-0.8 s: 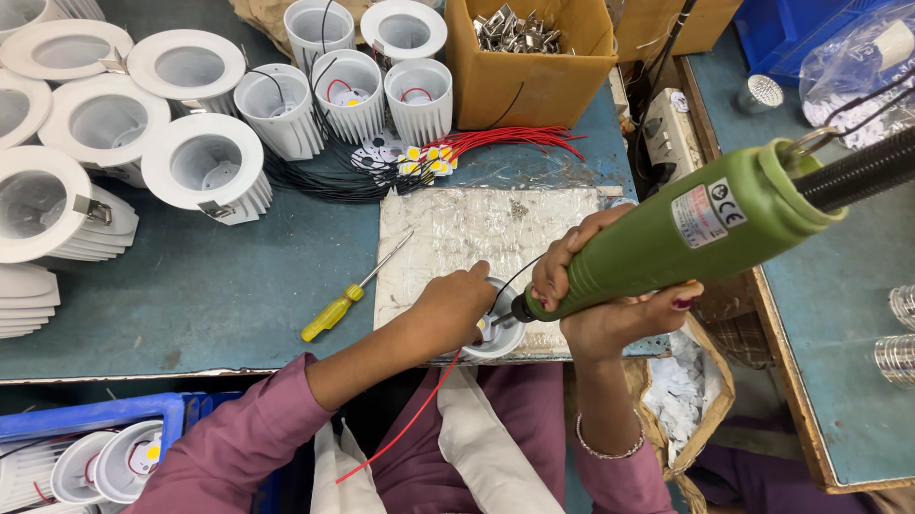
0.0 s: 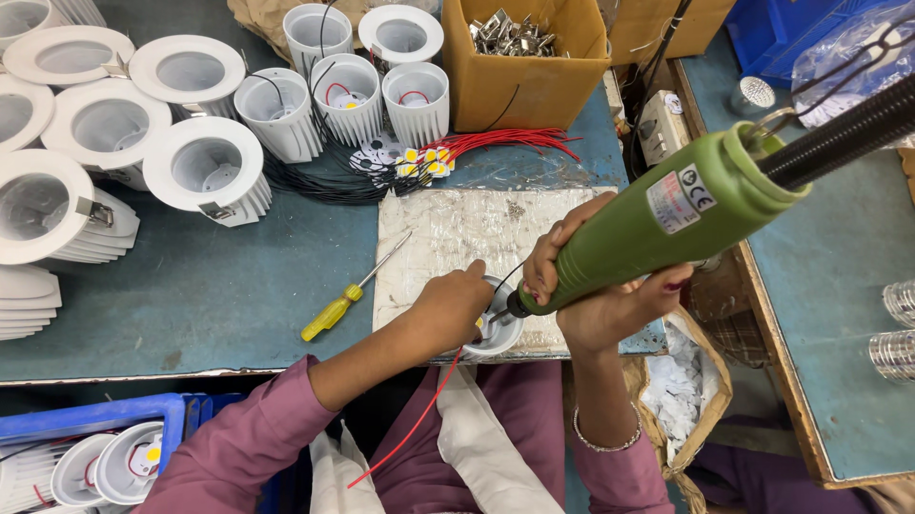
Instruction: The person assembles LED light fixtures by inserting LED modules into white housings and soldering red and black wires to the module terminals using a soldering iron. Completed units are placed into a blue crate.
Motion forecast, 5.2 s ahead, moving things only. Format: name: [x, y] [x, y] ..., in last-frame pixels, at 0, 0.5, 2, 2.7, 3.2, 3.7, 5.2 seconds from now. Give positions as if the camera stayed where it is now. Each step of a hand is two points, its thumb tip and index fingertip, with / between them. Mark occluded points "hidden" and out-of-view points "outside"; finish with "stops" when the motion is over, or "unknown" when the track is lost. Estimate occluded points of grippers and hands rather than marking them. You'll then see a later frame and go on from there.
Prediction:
green electric screwdriver: [650, 226] [621, 215] [649, 260] [591, 263] [619, 296] outside outside
white ribbed LED housing with red and black wires: [490, 318] [492, 317] [483, 320] [480, 321] [487, 326] [486, 336] [497, 341]
left hand: [470, 336]/[477, 309] [472, 332]/[478, 308] [490, 369]/[468, 281] [487, 366]/[466, 280] [487, 370]/[474, 284] [484, 372]/[477, 291] [494, 333]/[499, 297]
right hand: [700, 284]/[570, 241] [673, 287]/[559, 238] [691, 292]/[555, 246] [648, 319]/[506, 289] [655, 315]/[514, 280] outside/[770, 249] [510, 344]/[539, 310]

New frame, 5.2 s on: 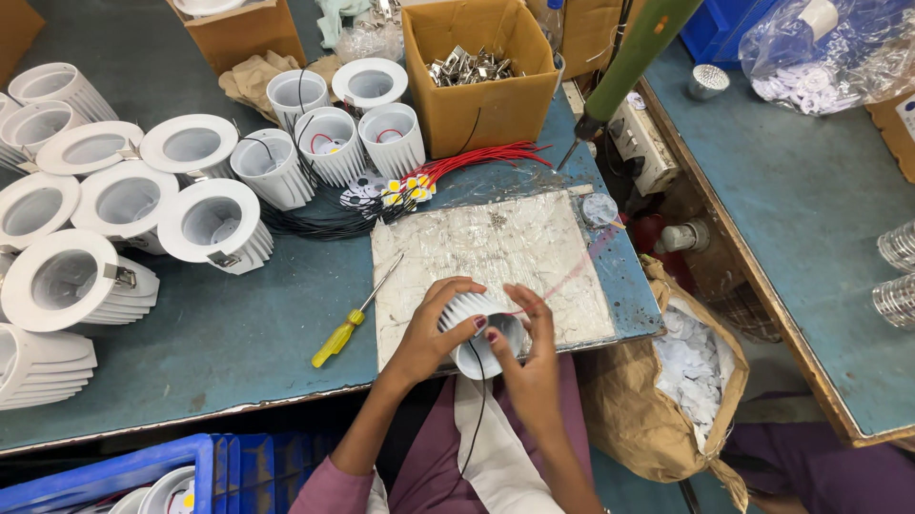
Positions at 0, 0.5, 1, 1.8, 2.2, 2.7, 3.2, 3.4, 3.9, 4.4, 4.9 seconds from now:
white ribbed LED housing with red and black wires: [482, 333] [472, 321] [475, 326] [477, 328] [482, 331] [472, 321] [459, 312] [455, 317] [460, 322] [462, 323] [466, 317]
left hand: [478, 325]/[479, 293] [456, 290]/[471, 282] [464, 301]/[474, 284] [475, 317]/[476, 285] [495, 343]/[478, 292] [477, 328]/[460, 271] [430, 275]/[445, 257] [407, 243]/[419, 222] [351, 194]/[369, 169] [412, 256]/[402, 242] [432, 258]/[442, 259]
right hand: [493, 332]/[516, 297] [519, 340]/[509, 337] [497, 336]/[499, 342] [489, 344]/[491, 347] [494, 348]/[496, 347] [500, 339]/[500, 326] [476, 314]/[470, 277] [476, 333]/[469, 282] stops

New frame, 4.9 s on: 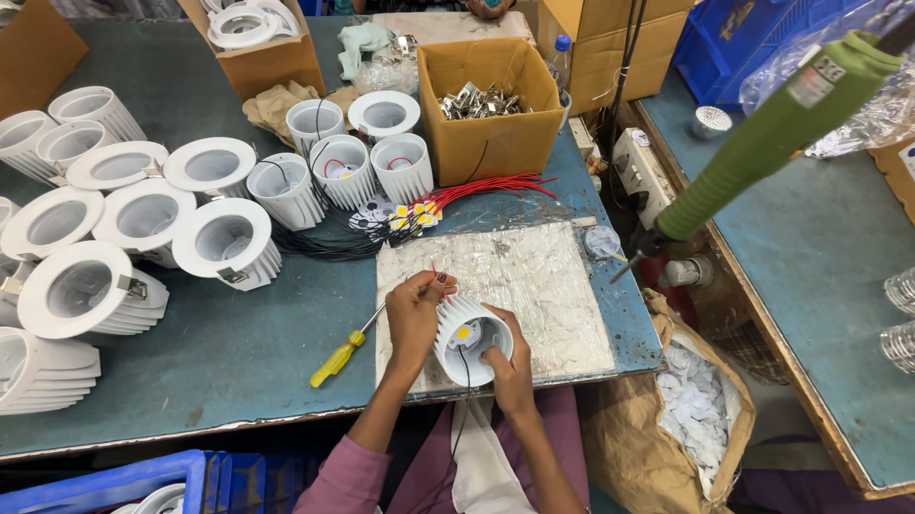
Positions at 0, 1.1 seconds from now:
right hand: [488, 355]/[481, 310] [474, 327]/[476, 313]

